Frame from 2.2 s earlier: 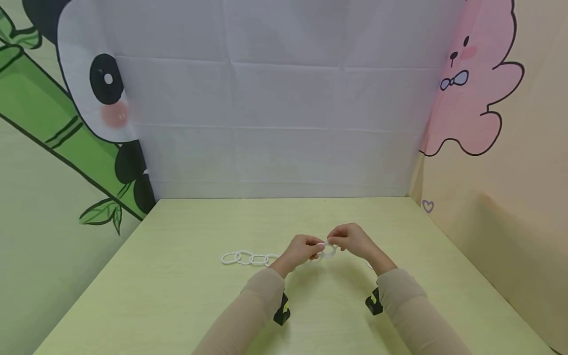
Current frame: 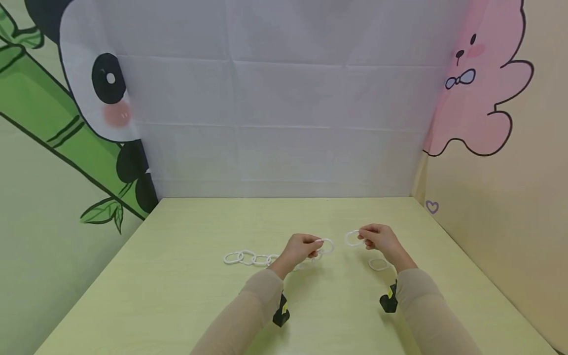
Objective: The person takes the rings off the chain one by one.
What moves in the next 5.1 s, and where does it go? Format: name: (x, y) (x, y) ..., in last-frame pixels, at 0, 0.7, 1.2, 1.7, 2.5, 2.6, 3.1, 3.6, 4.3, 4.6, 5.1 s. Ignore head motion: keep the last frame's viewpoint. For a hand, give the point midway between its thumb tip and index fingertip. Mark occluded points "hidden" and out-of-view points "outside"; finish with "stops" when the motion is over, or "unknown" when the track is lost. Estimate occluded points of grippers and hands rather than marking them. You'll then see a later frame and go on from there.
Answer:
white plastic ring: (354, 238) (357, 240) (361, 243) (366, 247) (367, 250) stops
right hand: (351, 231) (356, 235) (358, 238) (362, 241) (365, 245) (365, 245) (367, 249) (369, 250) (371, 242) (370, 231) (365, 216)

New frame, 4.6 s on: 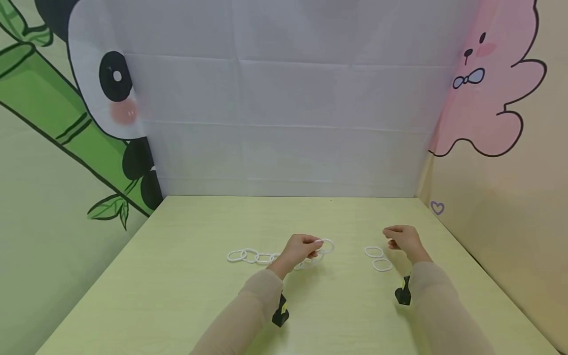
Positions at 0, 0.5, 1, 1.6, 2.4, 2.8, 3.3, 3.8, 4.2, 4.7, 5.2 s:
right hand: (375, 231) (370, 216) (356, 206) (346, 204) (332, 213) (323, 221) (318, 231) (316, 238) (317, 239) (320, 236) (322, 232)

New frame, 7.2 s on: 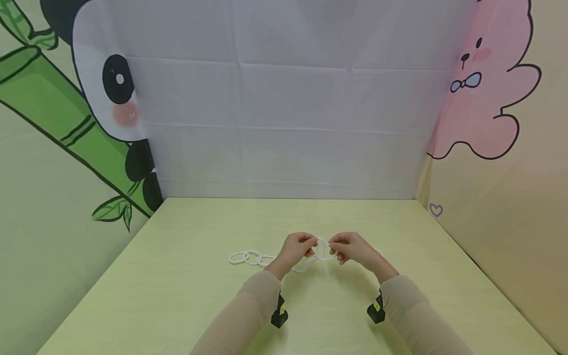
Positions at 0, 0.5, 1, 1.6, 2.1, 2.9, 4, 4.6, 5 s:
white plastic ring: (326, 250) (325, 253) (330, 246) (330, 246) (327, 247) (329, 239) (350, 226) (352, 230) (352, 233)
right hand: (320, 245) (319, 248) (323, 242) (324, 241) (320, 242) (326, 235) (346, 222) (349, 227) (350, 230)

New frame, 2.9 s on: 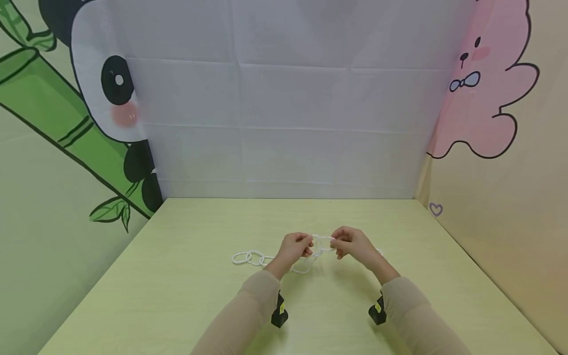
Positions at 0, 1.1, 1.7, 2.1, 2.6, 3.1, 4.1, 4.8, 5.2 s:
white plastic ring: (326, 244) (347, 231) (350, 235) (350, 238) (350, 242) (349, 245) (350, 253) (347, 255) (346, 257)
right hand: (323, 240) (343, 227) (346, 231) (347, 234) (347, 238) (346, 240) (347, 248) (344, 252) (342, 253)

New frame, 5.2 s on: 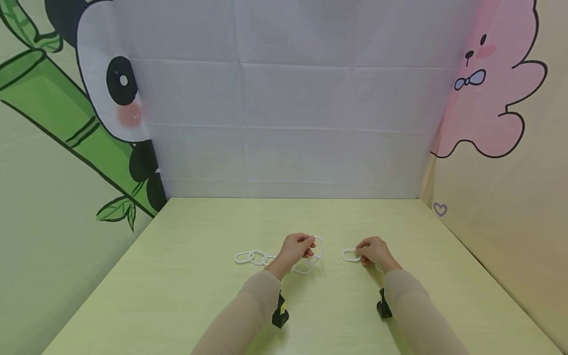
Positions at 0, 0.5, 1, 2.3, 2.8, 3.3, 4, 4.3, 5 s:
right hand: (347, 252) (349, 253) (350, 254) (343, 232) (334, 227) (323, 226) (315, 236) stops

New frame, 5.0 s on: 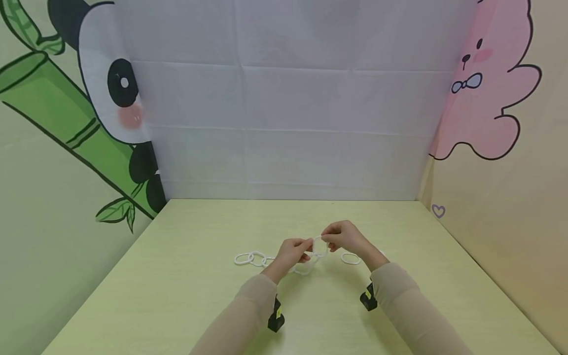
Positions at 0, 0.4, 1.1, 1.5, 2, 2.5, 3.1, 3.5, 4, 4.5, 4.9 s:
white plastic ring: (319, 246) (320, 242) (323, 237) (322, 236) (324, 235) (324, 234) (320, 235) (319, 235) (317, 235) stops
left hand: (305, 242) (301, 248) (307, 249) (309, 253) (307, 253) (305, 249) stops

